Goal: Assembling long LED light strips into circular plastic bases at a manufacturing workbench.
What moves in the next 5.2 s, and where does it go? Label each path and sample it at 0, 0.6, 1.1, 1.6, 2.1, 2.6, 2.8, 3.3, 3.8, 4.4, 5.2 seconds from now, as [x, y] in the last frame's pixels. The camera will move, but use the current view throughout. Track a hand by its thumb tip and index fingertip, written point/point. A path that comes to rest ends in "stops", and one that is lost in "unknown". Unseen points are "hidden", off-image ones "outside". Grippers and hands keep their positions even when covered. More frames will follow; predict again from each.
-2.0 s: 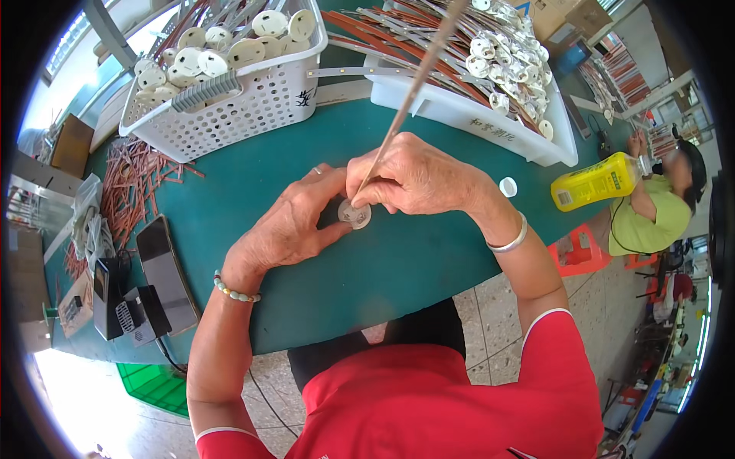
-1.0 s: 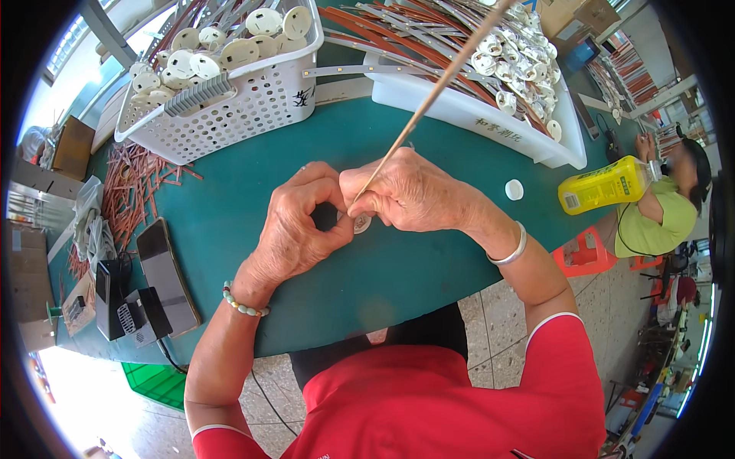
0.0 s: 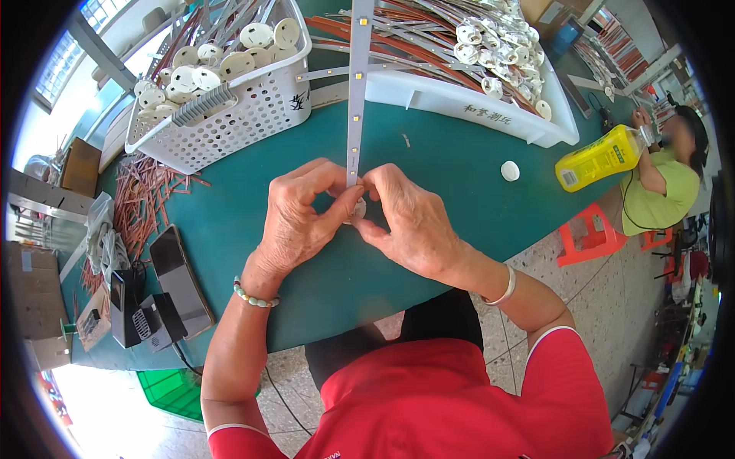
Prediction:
long white LED strip: [357, 94] [364, 87] [372, 82] [371, 90] [372, 89] [382, 87] [377, 88] [373, 84] [366, 83] [366, 83] [358, 77]
right hand: [360, 223]/[372, 188] [353, 214]/[354, 177] [360, 214]/[361, 173] [360, 211]/[362, 175] [356, 214]/[362, 176] [358, 213]/[363, 175] [358, 211]/[363, 174] [364, 203]/[373, 173] [362, 209]/[370, 198] [367, 206]/[374, 198] [345, 177]/[368, 170]

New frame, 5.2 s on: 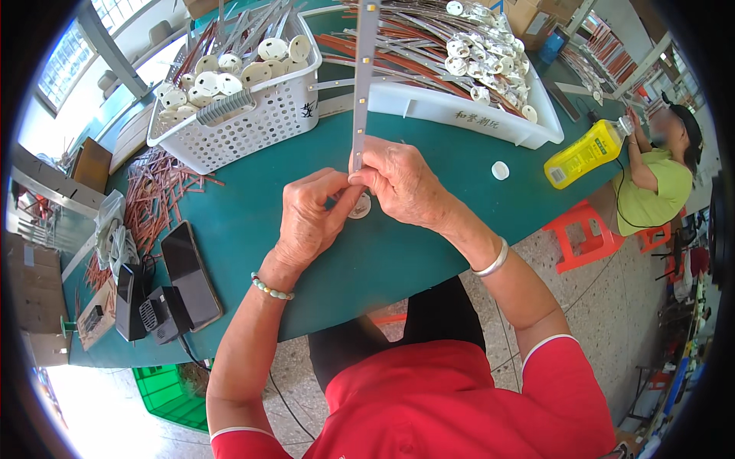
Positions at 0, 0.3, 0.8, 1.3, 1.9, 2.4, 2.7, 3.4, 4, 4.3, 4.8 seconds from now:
long white LED strip: [362, 87] [333, 87] [349, 79] [401, 69] [366, 87] [340, 100] [336, 104] [342, 102] [357, 103] [406, 82] [422, 79]
round white plastic base: [359, 205] [359, 205] [356, 203] [359, 205] [358, 206] [359, 208] [357, 206] [356, 206] [357, 207] [358, 197] [358, 183]
left hand: [360, 187]/[354, 188] [355, 190]/[347, 192] [361, 204]/[350, 188] [364, 213]/[359, 193] [362, 215]/[358, 193] [348, 198]/[343, 190] [345, 198]/[340, 193] [348, 199]/[342, 195] [349, 200]/[342, 195] [340, 195]/[339, 187] [363, 206]/[353, 165]
right hand: [351, 174]/[371, 168] [347, 178]/[358, 167] [350, 180]/[359, 172] [352, 175]/[361, 180] [367, 184]/[366, 177] [361, 198]/[364, 188] [360, 196]/[364, 188] [349, 188]/[358, 180] [348, 183]/[361, 179] [366, 161]/[378, 165] [384, 133]/[384, 144]

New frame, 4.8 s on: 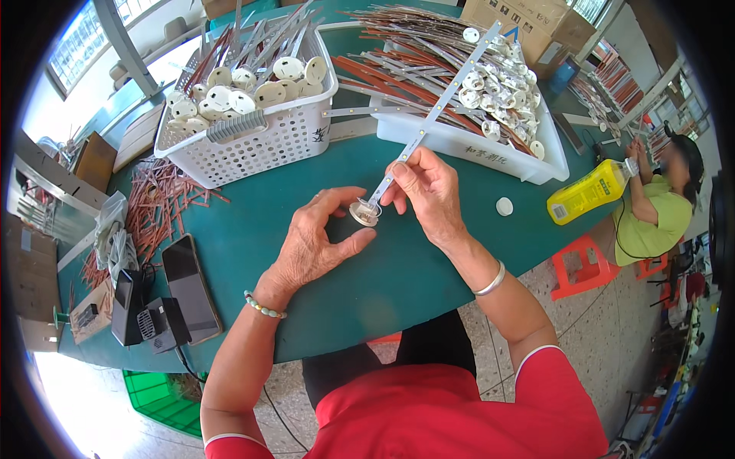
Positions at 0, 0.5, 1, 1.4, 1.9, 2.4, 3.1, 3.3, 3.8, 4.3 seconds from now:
long white LED strip: [435, 112] [430, 114] [436, 112] [432, 113] [430, 107] [430, 104] [425, 99] [443, 105] outside [242, 29]
round white plastic base: [364, 213] [361, 217] [365, 212] [366, 212] [365, 220] [365, 216] [366, 218] [370, 216] [252, 65] [249, 75]
left hand: [368, 236]/[360, 195] [366, 235]/[360, 201] [366, 231]/[357, 195] [361, 223]/[357, 195] [353, 209]/[354, 202] [361, 223]/[357, 201] [359, 212]/[359, 200] [355, 205]/[352, 188] [334, 188]/[338, 182] [339, 190]/[341, 180]
right hand: [393, 165]/[392, 176] [390, 169]/[388, 179] [396, 163]/[392, 175] [392, 165]/[391, 176] [386, 172]/[394, 185] [386, 174]/[394, 184] [383, 174]/[391, 184] [395, 170]/[397, 178] [273, 8]/[276, 23] [230, 31]/[242, 37]

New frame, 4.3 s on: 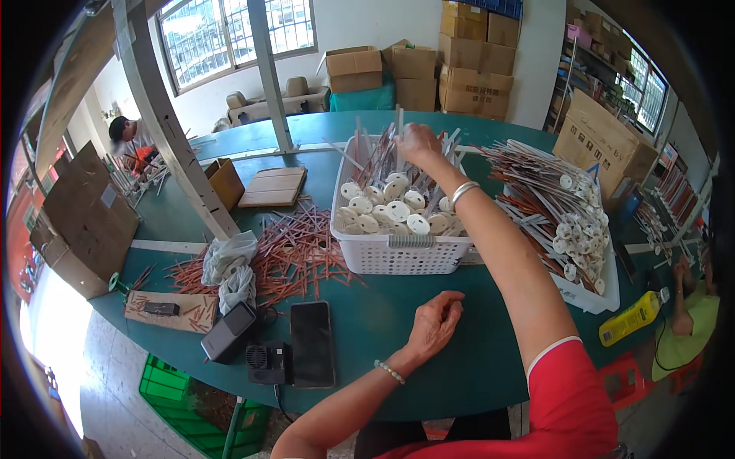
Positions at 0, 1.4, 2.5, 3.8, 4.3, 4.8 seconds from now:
long white LED strip: hidden hidden hidden [525, 248] [540, 256] [535, 258]
left hand: [458, 302]/[459, 294] [449, 300]/[452, 294] [444, 300]/[450, 294] [470, 333]/[479, 306] [470, 337]/[478, 317] [469, 336]/[477, 317]
right hand: [390, 136]/[397, 145] [381, 152]/[386, 153] [567, 222]/[575, 225] [491, 307]/[492, 308] [484, 314]/[488, 314] [483, 315]/[486, 316]

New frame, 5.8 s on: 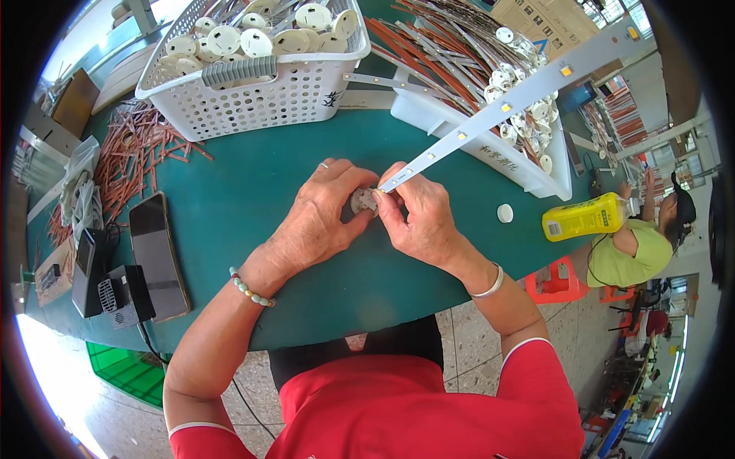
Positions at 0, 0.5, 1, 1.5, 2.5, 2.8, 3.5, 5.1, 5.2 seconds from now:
long white LED strip: [496, 114] [470, 93] [469, 84] [482, 86] [478, 83] [477, 78] [464, 77] [454, 95] [464, 95]
left hand: [366, 213]/[372, 187] [365, 211]/[371, 185] [370, 182]/[376, 172] [384, 179]/[384, 170] [380, 184]/[382, 171] [381, 179]/[382, 170] [376, 182]/[379, 171] [360, 213]/[365, 193] [360, 212]/[365, 193]
right hand: [378, 190]/[386, 188] [379, 187]/[385, 187] [381, 190]/[379, 176] [383, 188]/[377, 167] [379, 188]/[371, 172] [378, 187]/[368, 166] [377, 187]/[365, 160] [378, 186]/[385, 191] [378, 185]/[384, 192]

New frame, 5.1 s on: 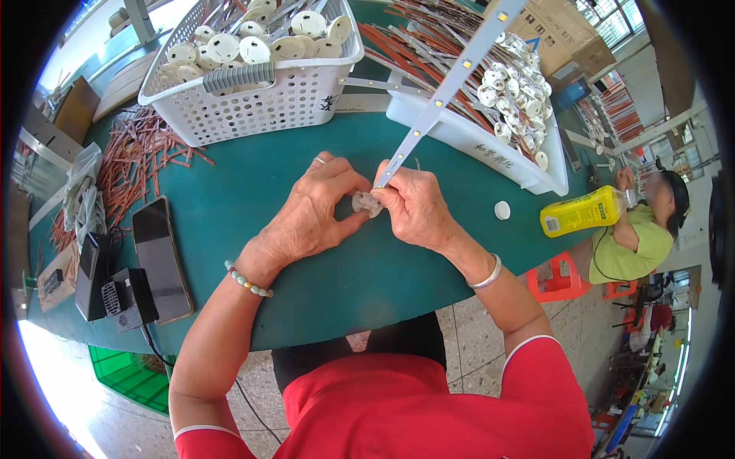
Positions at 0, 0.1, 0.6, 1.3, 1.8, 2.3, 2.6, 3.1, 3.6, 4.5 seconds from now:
long white LED strip: [446, 94] [455, 93] [472, 92] [458, 97] [465, 99] [451, 105] [437, 108] [442, 107] [456, 89] [423, 89]
right hand: [375, 186]/[382, 190] [375, 184]/[381, 191] [383, 188]/[387, 185] [357, 208]/[387, 189] [362, 208]/[386, 191] [375, 210]/[388, 191] [373, 211]/[386, 199] [373, 209]/[386, 200] [403, 185]/[410, 169] [437, 221]/[430, 238]

